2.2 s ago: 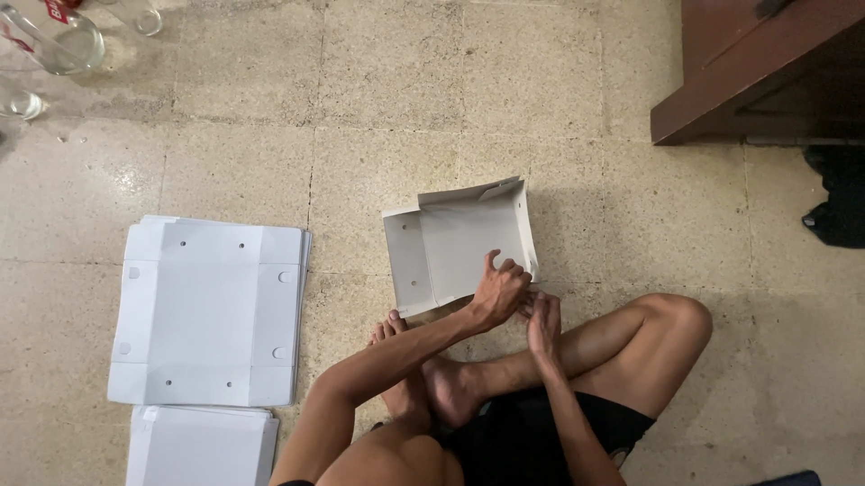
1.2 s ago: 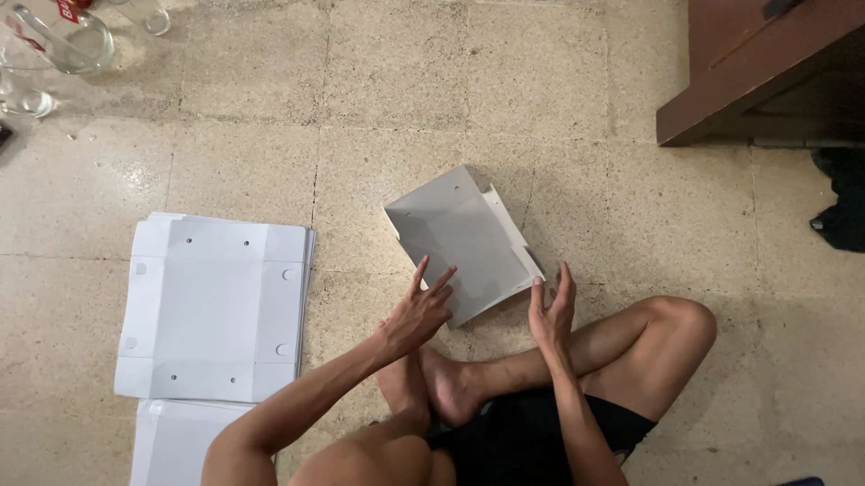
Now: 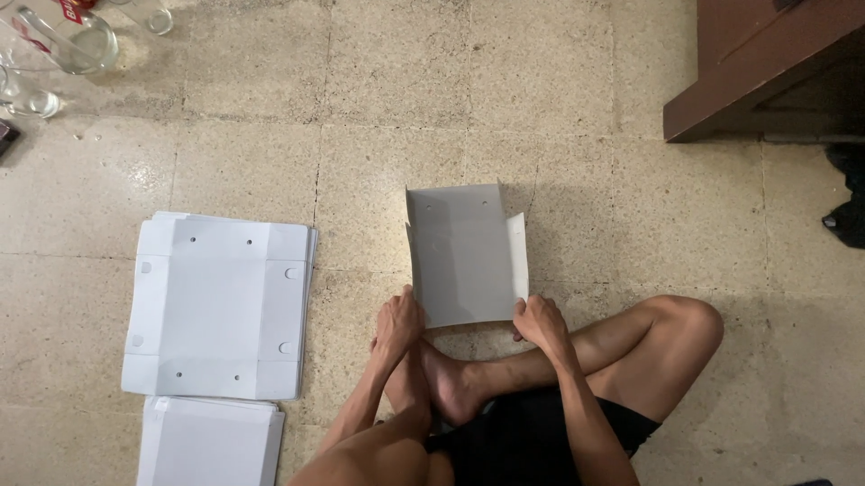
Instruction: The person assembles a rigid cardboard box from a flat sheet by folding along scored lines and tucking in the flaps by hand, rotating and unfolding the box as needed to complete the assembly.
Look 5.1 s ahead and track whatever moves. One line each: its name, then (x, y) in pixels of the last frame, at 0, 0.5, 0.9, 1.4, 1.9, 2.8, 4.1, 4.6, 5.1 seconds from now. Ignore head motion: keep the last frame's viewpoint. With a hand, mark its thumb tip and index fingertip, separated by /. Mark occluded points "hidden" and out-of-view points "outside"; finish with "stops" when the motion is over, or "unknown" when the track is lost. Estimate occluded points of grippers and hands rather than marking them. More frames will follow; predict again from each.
left hand: (416, 308)/(410, 302) (417, 307)/(410, 306) (418, 312)/(409, 304) (415, 308)/(408, 296) (418, 305)/(409, 296) (422, 298)/(411, 278) (506, 311)/(509, 300) stops
right hand: (521, 303)/(523, 330) (521, 302)/(525, 326) (520, 296)/(527, 316) (519, 293)/(528, 310) (516, 294)/(528, 308) (519, 294)/(522, 312) (523, 297)/(519, 312) (518, 295)/(514, 308) (516, 294)/(510, 305)

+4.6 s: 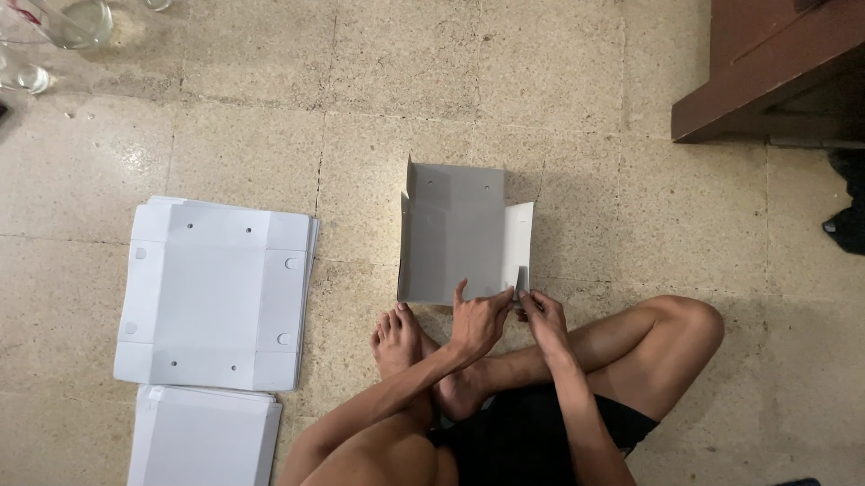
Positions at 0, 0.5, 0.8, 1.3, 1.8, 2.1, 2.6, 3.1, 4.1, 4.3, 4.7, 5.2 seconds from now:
grey and white folded cardboard box: (459, 236) (459, 235) (458, 234) (456, 234) (468, 243) (469, 249) stops
left hand: (505, 303)/(509, 291) (505, 304)/(509, 290) (502, 307)/(509, 292) (499, 308)/(504, 284) (426, 276)/(412, 265) (418, 297)/(407, 309) (412, 302)/(404, 312) (415, 300)/(406, 311) stops
right hand: (520, 291)/(514, 303) (518, 289)/(511, 300) (516, 290)/(510, 298) (513, 288)/(510, 315) (520, 295)/(526, 320) (523, 305)/(531, 324) (522, 307)/(534, 317) (522, 308)/(535, 316) (520, 310)/(533, 320) stops

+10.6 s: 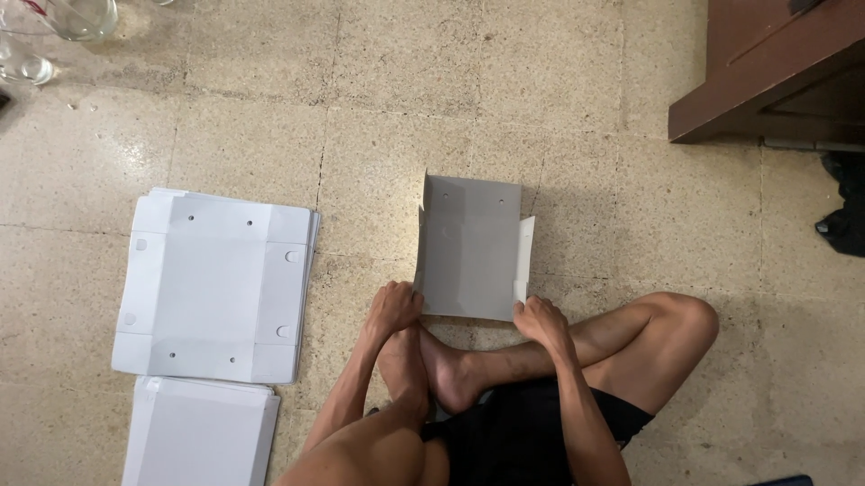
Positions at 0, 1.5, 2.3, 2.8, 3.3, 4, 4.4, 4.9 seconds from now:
grey and white folded cardboard box: (472, 248) (472, 248) (474, 247) (472, 246) (471, 261) stops
left hand: (417, 296)/(408, 309) (433, 288)/(408, 308) (417, 180)/(418, 169) (427, 175)/(439, 171) (427, 221)/(424, 194) (426, 236)/(432, 203) (426, 237)/(432, 212) (427, 237)/(432, 214)
right hand: (518, 306)/(530, 318) outside/(566, 460) (537, 178)/(535, 173) (531, 170)/(512, 175) (522, 221)/(524, 200) (517, 245)/(509, 205) (514, 249)/(512, 209) (516, 248)/(510, 215)

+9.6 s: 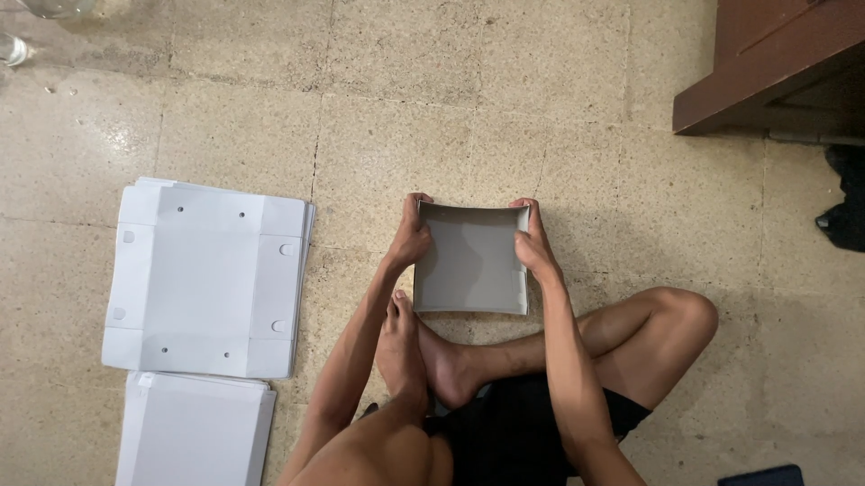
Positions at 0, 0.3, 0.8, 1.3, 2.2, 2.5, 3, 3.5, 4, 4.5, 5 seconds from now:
left hand: (422, 231)/(432, 202) (422, 232)/(433, 200) (424, 230)/(432, 200) (426, 228)/(431, 202) (493, 237)/(495, 229) (517, 230)/(515, 232) (529, 237)/(517, 230) (530, 237)/(523, 226) (520, 233)/(523, 217) stops
right hand: (520, 240)/(511, 206) (521, 242)/(510, 206) (519, 242)/(509, 206) (519, 242)/(508, 205) (519, 233)/(511, 201) (514, 216)/(510, 206) (531, 204)/(513, 197) (529, 217)/(525, 205) (538, 223)/(530, 227) stops

